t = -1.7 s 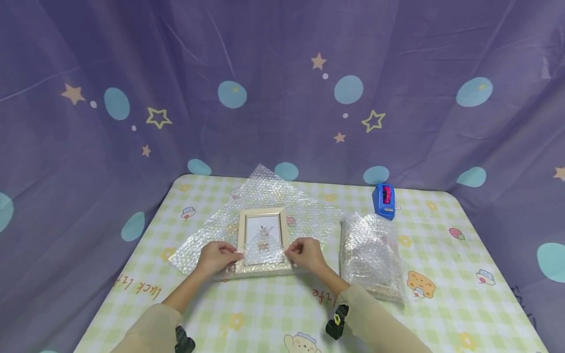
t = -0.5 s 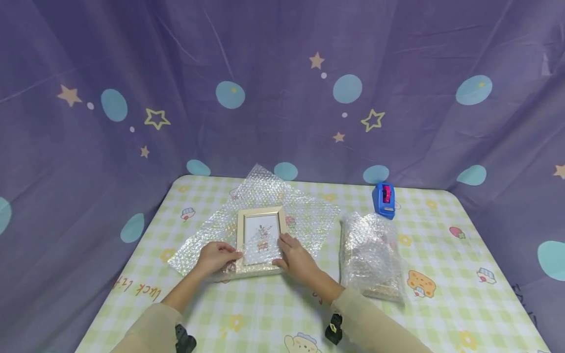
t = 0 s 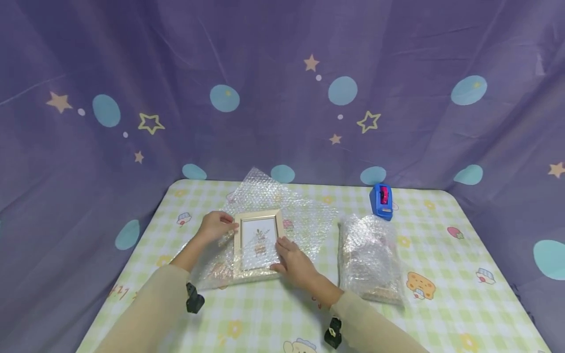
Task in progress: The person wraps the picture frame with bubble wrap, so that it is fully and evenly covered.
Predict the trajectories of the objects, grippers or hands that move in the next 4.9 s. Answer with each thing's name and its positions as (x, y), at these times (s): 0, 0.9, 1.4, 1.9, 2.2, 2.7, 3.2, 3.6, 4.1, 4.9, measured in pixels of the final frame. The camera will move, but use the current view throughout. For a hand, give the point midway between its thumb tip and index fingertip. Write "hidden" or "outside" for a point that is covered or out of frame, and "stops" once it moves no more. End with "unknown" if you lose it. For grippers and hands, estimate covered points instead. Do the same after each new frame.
left hand: (228, 222) (231, 188) (242, 184) (252, 178) (252, 185) (252, 221) (255, 248) (257, 258) stops
right hand: (267, 255) (266, 255) (266, 256) (266, 256) (266, 256) (266, 256) (266, 255) (267, 255) (267, 253) (273, 231)

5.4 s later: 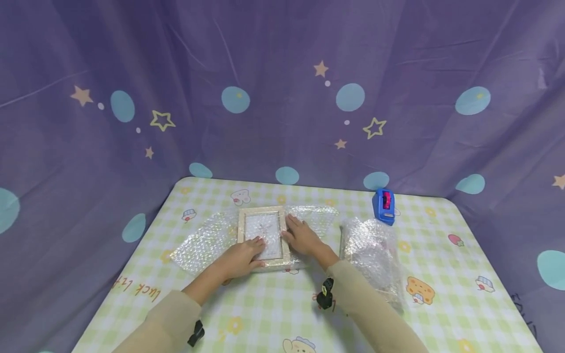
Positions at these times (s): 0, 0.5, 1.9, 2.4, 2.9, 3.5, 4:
right hand: (278, 224) (282, 225) (311, 220) (308, 210) (276, 218) (264, 238) (262, 240)

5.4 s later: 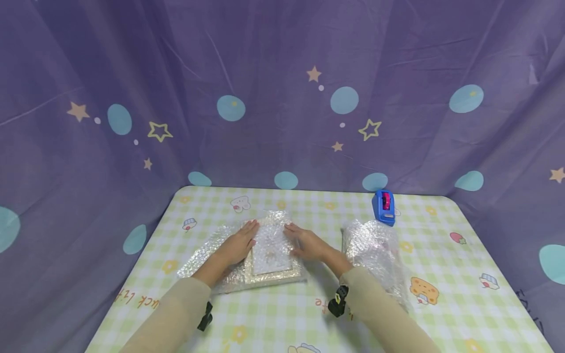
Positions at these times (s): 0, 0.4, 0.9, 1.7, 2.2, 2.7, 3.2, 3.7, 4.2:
left hand: (250, 232) (250, 232) (251, 232) (247, 227) (244, 224) (241, 225) (198, 234) (183, 265) (185, 258)
right hand: (281, 240) (274, 245) (274, 245) (273, 246) (271, 246) (270, 247) (271, 247) (270, 247) (269, 242)

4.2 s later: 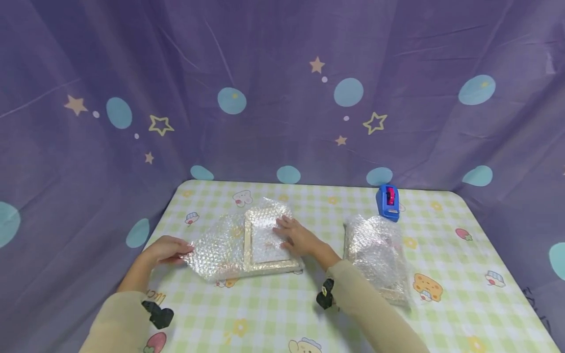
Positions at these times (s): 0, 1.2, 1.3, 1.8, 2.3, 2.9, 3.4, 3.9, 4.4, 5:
clear bubble wrap sheet: (250, 242) (254, 239) (256, 240) (263, 237) (270, 236) stops
left hand: (187, 252) (188, 233) (193, 230) (219, 220) (255, 224) (271, 238) (274, 243) (274, 244) (270, 239) (247, 246)

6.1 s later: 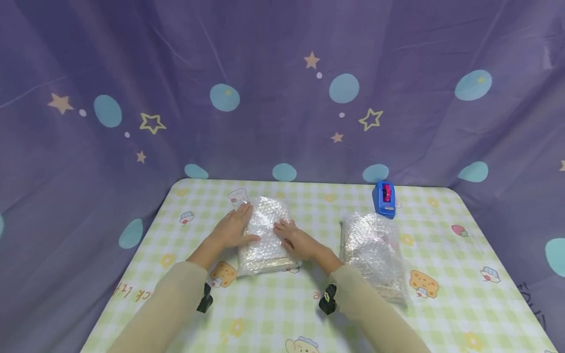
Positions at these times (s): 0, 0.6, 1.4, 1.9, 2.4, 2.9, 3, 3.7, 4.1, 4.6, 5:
left hand: (250, 222) (253, 226) (258, 234) (258, 244) stops

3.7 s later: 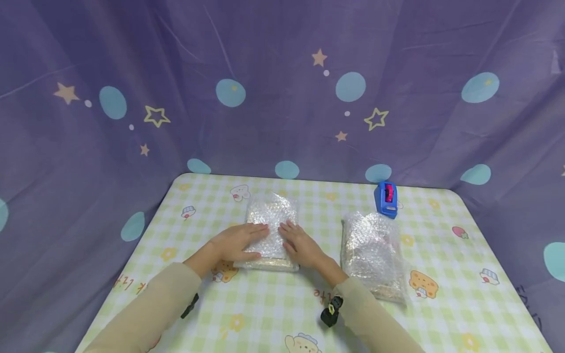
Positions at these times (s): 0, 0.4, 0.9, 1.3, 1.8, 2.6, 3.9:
right hand: (275, 236) (275, 235) (290, 225) (321, 216) (364, 204) (388, 204) (381, 206)

